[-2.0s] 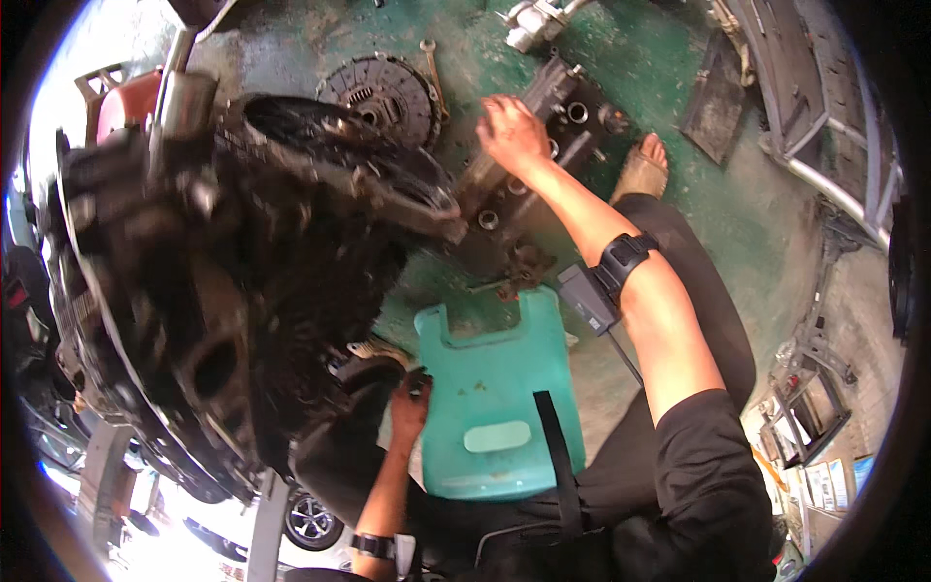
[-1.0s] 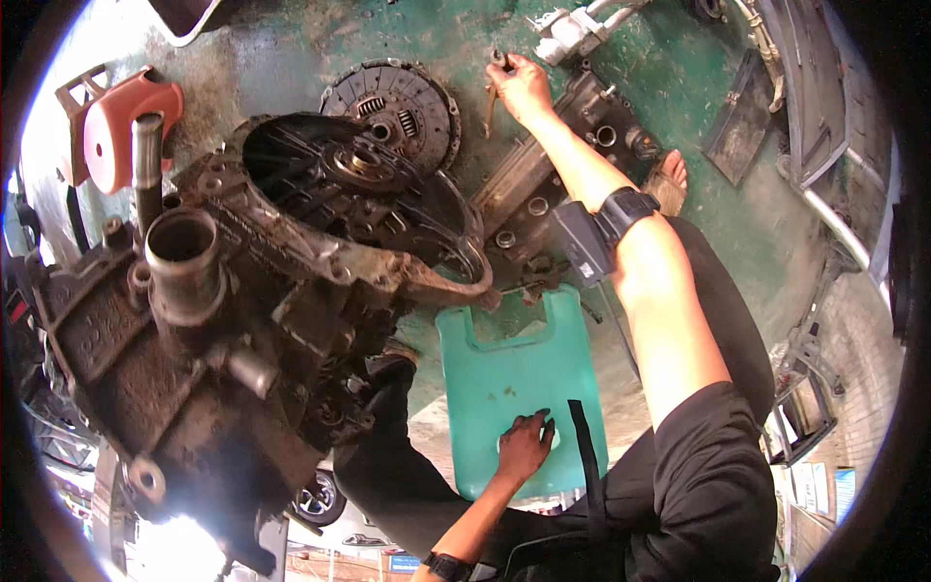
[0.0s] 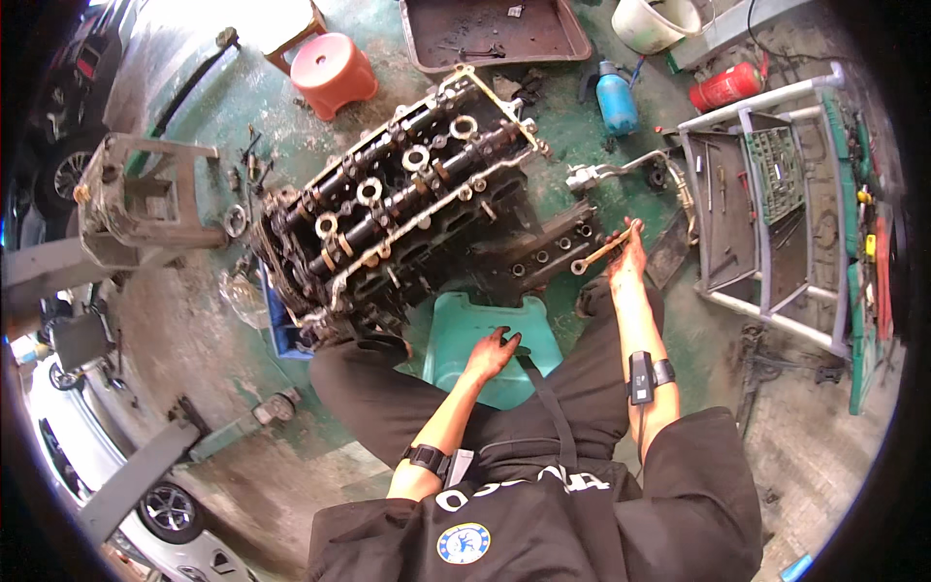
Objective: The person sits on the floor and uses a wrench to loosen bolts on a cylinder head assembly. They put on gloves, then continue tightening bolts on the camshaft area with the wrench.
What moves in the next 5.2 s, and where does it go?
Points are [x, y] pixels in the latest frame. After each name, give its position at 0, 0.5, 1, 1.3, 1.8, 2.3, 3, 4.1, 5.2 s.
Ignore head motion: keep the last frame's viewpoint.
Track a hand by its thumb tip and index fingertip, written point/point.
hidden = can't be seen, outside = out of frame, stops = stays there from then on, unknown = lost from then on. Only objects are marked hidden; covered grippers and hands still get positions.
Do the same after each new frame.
metal combination wrench: [605, 249] [569, 310] [567, 333] [577, 309] [574, 309] [574, 309] hidden hidden hidden
grey knit glove with orange cuff: [521, 315] [521, 315] [521, 315] [521, 315] [510, 319] [532, 313] [518, 330] [478, 431] [394, 413]
grey knit glove with orange cuff: [531, 313] [531, 313] [531, 313] [531, 313] [532, 303] [553, 290] [557, 298] [464, 344] [583, 338]
left hand: [518, 335]/[506, 329] [508, 361]/[495, 347] [489, 339]/[478, 325] [518, 334]/[510, 323] [514, 339]/[511, 333] [526, 345]/[524, 334] [502, 323]/[493, 317] [472, 398]/[470, 369] [305, 415]/[320, 407]
right hand: [640, 222]/[625, 219] [600, 285]/[588, 288] [573, 318]/[569, 325] [558, 306]/[558, 316] [530, 302]/[534, 307] [571, 309]/[567, 313] [559, 308]/[559, 314] [493, 374]/[480, 349] [619, 333]/[604, 316]

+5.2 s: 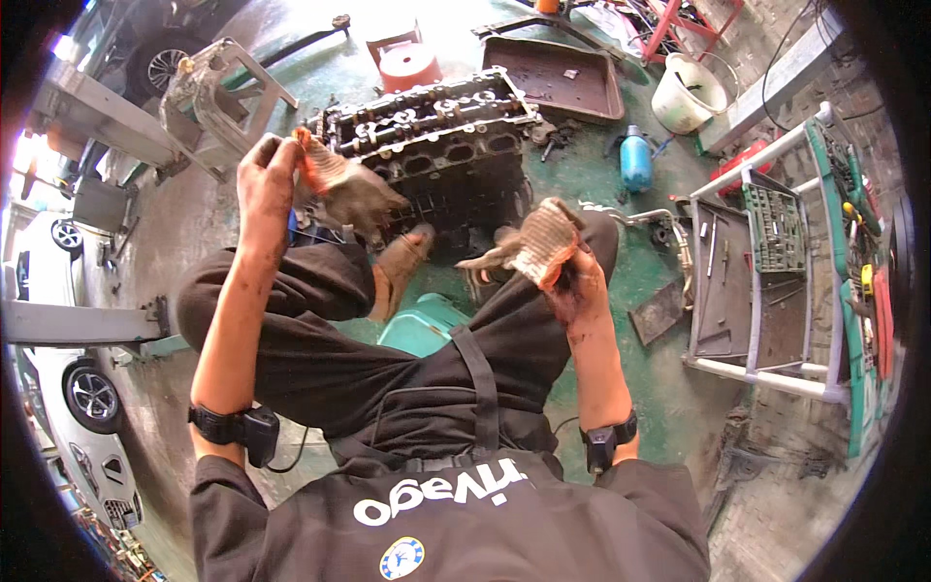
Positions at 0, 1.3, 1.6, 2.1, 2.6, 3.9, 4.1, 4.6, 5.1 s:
grey knit glove with orange cuff: [349, 189] [471, 286] [461, 268] [446, 240] [437, 268] [464, 322] [462, 317] [460, 295] [458, 272]
grey knit glove with orange cuff: [532, 244] [512, 241] [486, 227] [485, 241] [486, 245] [486, 257] [502, 251] [499, 223] [507, 239]
left hand: [298, 135]/[307, 150] [497, 247]/[484, 242] [492, 261]/[479, 253] [495, 271]/[483, 264] [486, 294]/[473, 285] [496, 302]/[491, 289] [499, 292]/[489, 283] [503, 285]/[492, 279] [506, 283]/[494, 274]
right hand: [564, 233]/[552, 216] [536, 242]/[548, 243] [507, 249]/[495, 239] [485, 284]/[472, 281] [499, 267]/[497, 263] [508, 261]/[497, 263] [512, 260]/[500, 262] [514, 251]/[501, 253] [513, 236]/[499, 239]

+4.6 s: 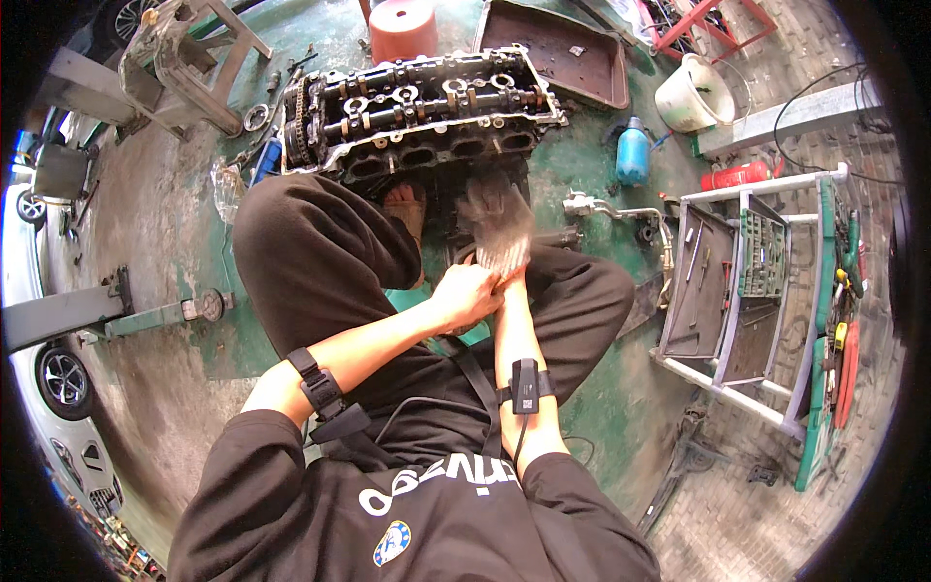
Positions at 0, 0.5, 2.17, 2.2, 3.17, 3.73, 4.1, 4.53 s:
grey knit glove with orange cuff: [450, 298] [449, 274] [456, 230] [454, 230] [457, 298] [419, 277] [434, 255] [477, 314]
grey knit glove with orange cuff: [498, 223] [504, 241] [506, 212] [503, 212] [482, 250] [511, 238] [501, 241] [538, 266]
left hand: [501, 297]/[488, 288] [503, 294]/[490, 282] [500, 272]/[487, 254] [499, 269]/[485, 254] [506, 292]/[499, 291] [503, 302]/[487, 282] [498, 294]/[486, 282] [514, 264]/[518, 265]
right hand: [508, 251]/[494, 252] [509, 235]/[494, 236] [492, 223]/[476, 225] [491, 223]/[474, 226] [475, 216]/[476, 218] [512, 196]/[510, 207] [480, 197]/[494, 206] [522, 222]/[515, 217]

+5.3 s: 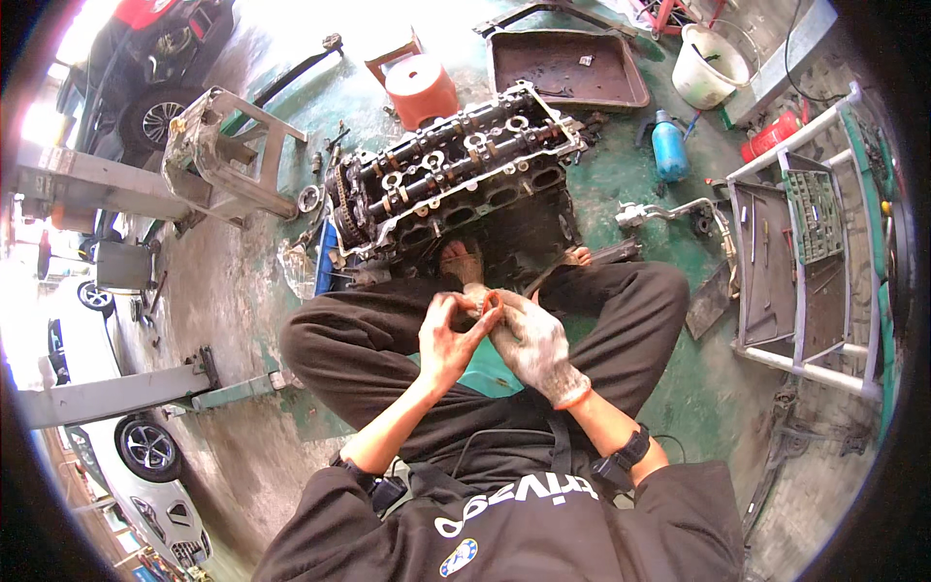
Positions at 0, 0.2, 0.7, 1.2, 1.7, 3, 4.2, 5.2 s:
grey knit glove with orange cuff: [477, 298] [479, 304] [472, 321] [472, 331] [465, 329] [470, 327] [460, 285] [490, 289]
grey knit glove with orange cuff: [535, 346] [531, 356] [528, 373] [526, 373] [514, 382] [515, 384] [519, 373] [551, 350]
left hand: [490, 310]/[474, 300] [481, 330]/[478, 335] [465, 350]/[456, 346] [467, 348]/[447, 365] [433, 317]/[441, 333] [482, 329]/[484, 319] [460, 250]/[471, 223] [517, 285]/[516, 260]
right hand: [489, 329]/[488, 305] [488, 347]/[485, 314] [472, 358]/[480, 344] [484, 354]/[489, 345] [478, 372]/[479, 358] [474, 372]/[475, 364] [474, 363]/[475, 354] [487, 355]/[485, 330]

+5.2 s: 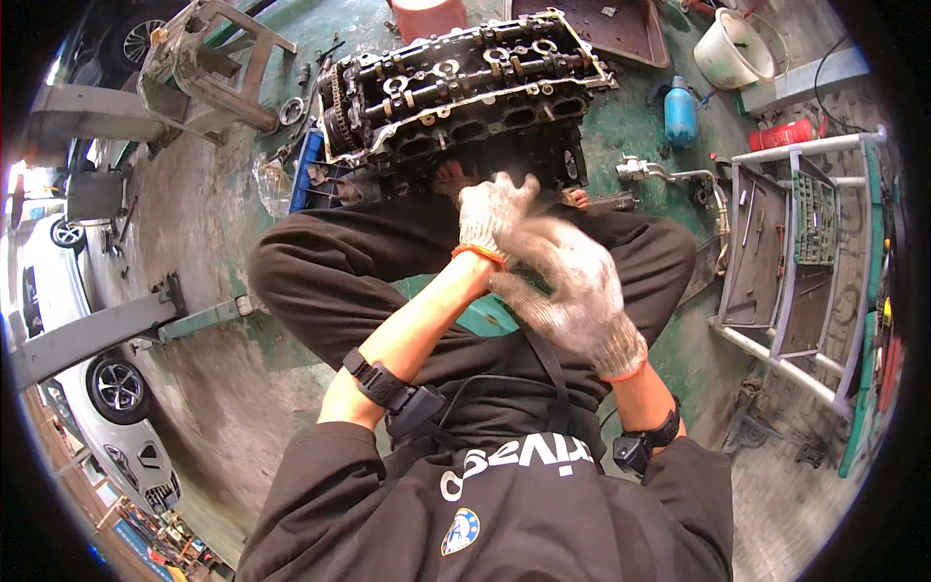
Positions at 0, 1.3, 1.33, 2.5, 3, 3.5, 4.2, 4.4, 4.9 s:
metal combination wrench: hidden hidden hidden [592, 293] [592, 293] [600, 295] [652, 155] [609, 147] [394, 139]
grey knit glove with orange cuff: [492, 215] [465, 190] [466, 187] [570, 60] [572, 88] [566, 76] [556, 55] [484, 53] [256, 134]
grey knit glove with orange cuff: [575, 291] [536, 313] [536, 314] [669, 285] [578, 336] [586, 327] [674, 233] [627, 196] [529, 179]
left hand: [522, 216]/[523, 188] [434, 117]/[484, 126] [424, 117]/[480, 120] [599, 103]/[644, 64] [569, 86]/[586, 60] unknown
right hand: [499, 288]/[500, 258] [472, 290]/[484, 261] [471, 292]/[485, 259] [661, 252]/[651, 243] [574, 317]/[583, 325] [583, 309]/[584, 318] [667, 168]/[643, 205] [570, 106]/[564, 141] [403, 169]/[416, 161]

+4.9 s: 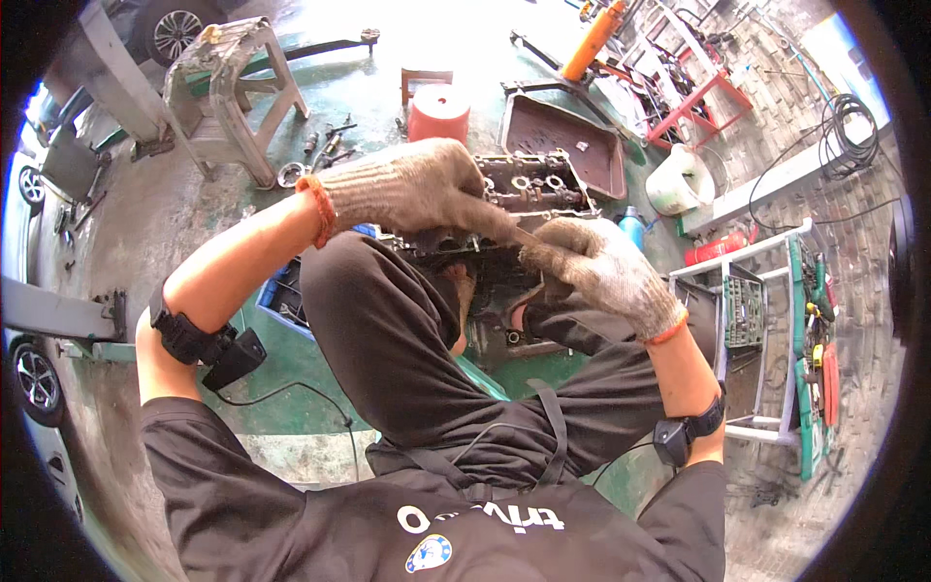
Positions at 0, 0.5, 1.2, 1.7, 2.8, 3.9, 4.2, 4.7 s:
metal combination wrench: [518, 234] [495, 199] [495, 213] [443, 212] [430, 207] [441, 213] [448, 219] [495, 242]
grey knit glove with orange cuff: [407, 189] [323, 169] [379, 211] [376, 216] [375, 217] [381, 214] [383, 212] [353, 216]
grey knit glove with orange cuff: [608, 272] [629, 233] [536, 253] [497, 211] [484, 201] [497, 230] [496, 250] [542, 293]
left hand: [507, 223]/[458, 224] [424, 193]/[407, 199] [400, 176]/[374, 165] [385, 177]/[375, 173] [385, 177]/[377, 171] [392, 178]/[379, 173] [394, 176]/[385, 172] [381, 183]/[371, 183]
right hand: [536, 255]/[527, 252] [559, 227]/[547, 212] [501, 216]/[501, 238] [446, 213]/[460, 212] [451, 209]/[444, 195] [455, 216]/[465, 208] [452, 238]/[463, 232] [503, 255]/[515, 281]

